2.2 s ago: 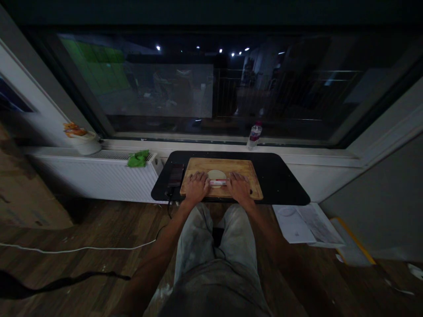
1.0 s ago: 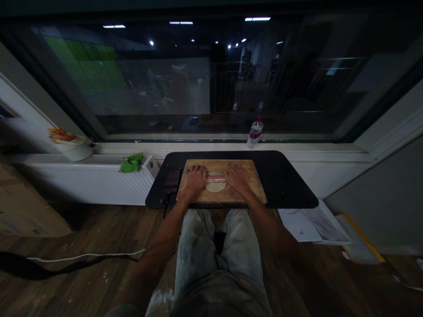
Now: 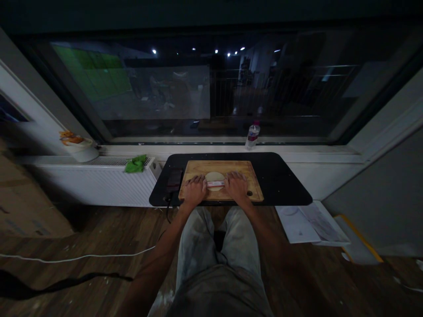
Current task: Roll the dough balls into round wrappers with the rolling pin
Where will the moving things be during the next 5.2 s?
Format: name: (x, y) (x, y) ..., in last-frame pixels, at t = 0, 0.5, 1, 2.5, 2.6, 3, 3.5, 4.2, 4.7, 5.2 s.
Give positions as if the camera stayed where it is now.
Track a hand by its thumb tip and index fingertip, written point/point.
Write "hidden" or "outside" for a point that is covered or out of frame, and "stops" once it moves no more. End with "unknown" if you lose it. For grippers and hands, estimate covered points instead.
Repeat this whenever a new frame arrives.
left hand: (204, 180)/(205, 177) (204, 184)/(205, 178) (205, 185)/(206, 181) (204, 180)/(203, 176) (205, 181)/(204, 178) (213, 192)/(208, 181) (223, 203)/(215, 185) (232, 210)/(224, 190) (221, 197)/(214, 184) (203, 178)/(198, 171)

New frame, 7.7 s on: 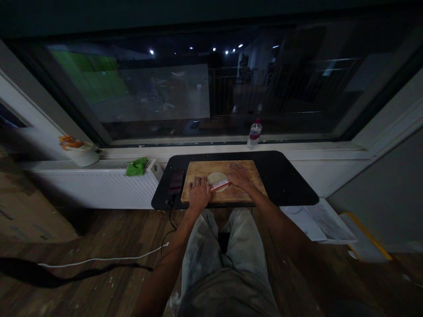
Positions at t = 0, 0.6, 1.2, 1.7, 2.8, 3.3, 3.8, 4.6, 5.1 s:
wooden rolling pin with red and white label: (219, 184) (222, 186) (224, 188) (225, 187) (230, 190) (233, 191) (241, 178) (235, 160) (238, 161)
left hand: (207, 184)/(205, 178) (215, 193)/(213, 185) (228, 202)/(221, 187) (233, 209)/(224, 189) (223, 191)/(216, 182) (224, 188)/(217, 179) (225, 188)/(218, 174) (223, 193)/(226, 174) (231, 189)/(231, 176)
right hand: (228, 174)/(227, 165) (224, 171)/(224, 164) (217, 168)/(218, 162) (211, 168)/(212, 163) (211, 171)/(207, 163) (220, 167)/(222, 166) (239, 154)/(237, 159) (256, 155)/(256, 157) (262, 156)/(264, 162)

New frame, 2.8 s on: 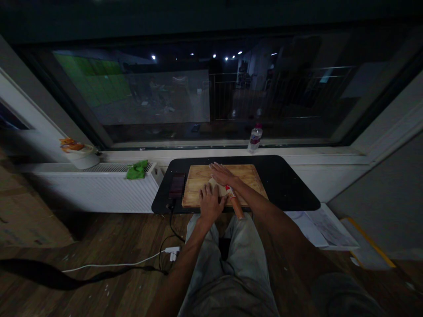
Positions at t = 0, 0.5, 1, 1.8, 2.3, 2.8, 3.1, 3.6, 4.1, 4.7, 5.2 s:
wooden rolling pin with red and white label: (231, 194) (234, 195) (242, 182) (236, 163) (239, 165) (235, 169) stops
flat round piece of dough: (217, 187) (218, 186) (221, 184) (224, 187) stops
left hand: (223, 195)/(217, 186) (225, 192)/(218, 182) (226, 192)/(219, 177) (223, 197)/(226, 178) (232, 193)/(232, 180) (234, 193)/(235, 184) (232, 195)/(235, 186) (232, 195)/(234, 185) (232, 195)/(235, 187) (230, 192)/(230, 183) (234, 189)/(229, 179)
right hand: (211, 174)/(208, 166) (221, 171)/(223, 170) (240, 158)/(238, 163) (257, 159)/(257, 161) (263, 160)/(264, 166) (257, 162)/(258, 171) (255, 163)/(256, 170) stops

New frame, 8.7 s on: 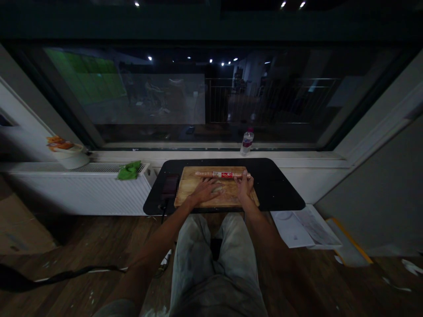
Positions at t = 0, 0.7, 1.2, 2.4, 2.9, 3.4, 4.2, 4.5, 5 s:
left hand: (221, 191)/(223, 185) (218, 192)/(222, 189) (220, 189)/(222, 185) (221, 185)/(217, 181) (218, 183)/(214, 182) (218, 183)/(215, 181) (215, 188)/(216, 179) (214, 193)/(214, 185) (228, 200)/(230, 202)

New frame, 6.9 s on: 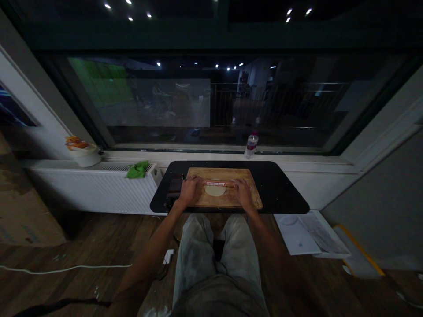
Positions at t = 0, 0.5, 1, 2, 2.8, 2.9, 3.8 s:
left hand: (199, 183)/(202, 181) (201, 185)/(203, 185) (201, 187)/(202, 188) (205, 181)/(207, 179) (205, 183)/(206, 181) (205, 185)/(206, 182) (200, 195)/(205, 190)
right hand: (235, 184)/(229, 180) (234, 188)/(229, 184) (232, 191)/(228, 186) (231, 183)/(227, 178) (228, 183)/(227, 178) (229, 184)/(226, 180) (230, 196)/(228, 191)

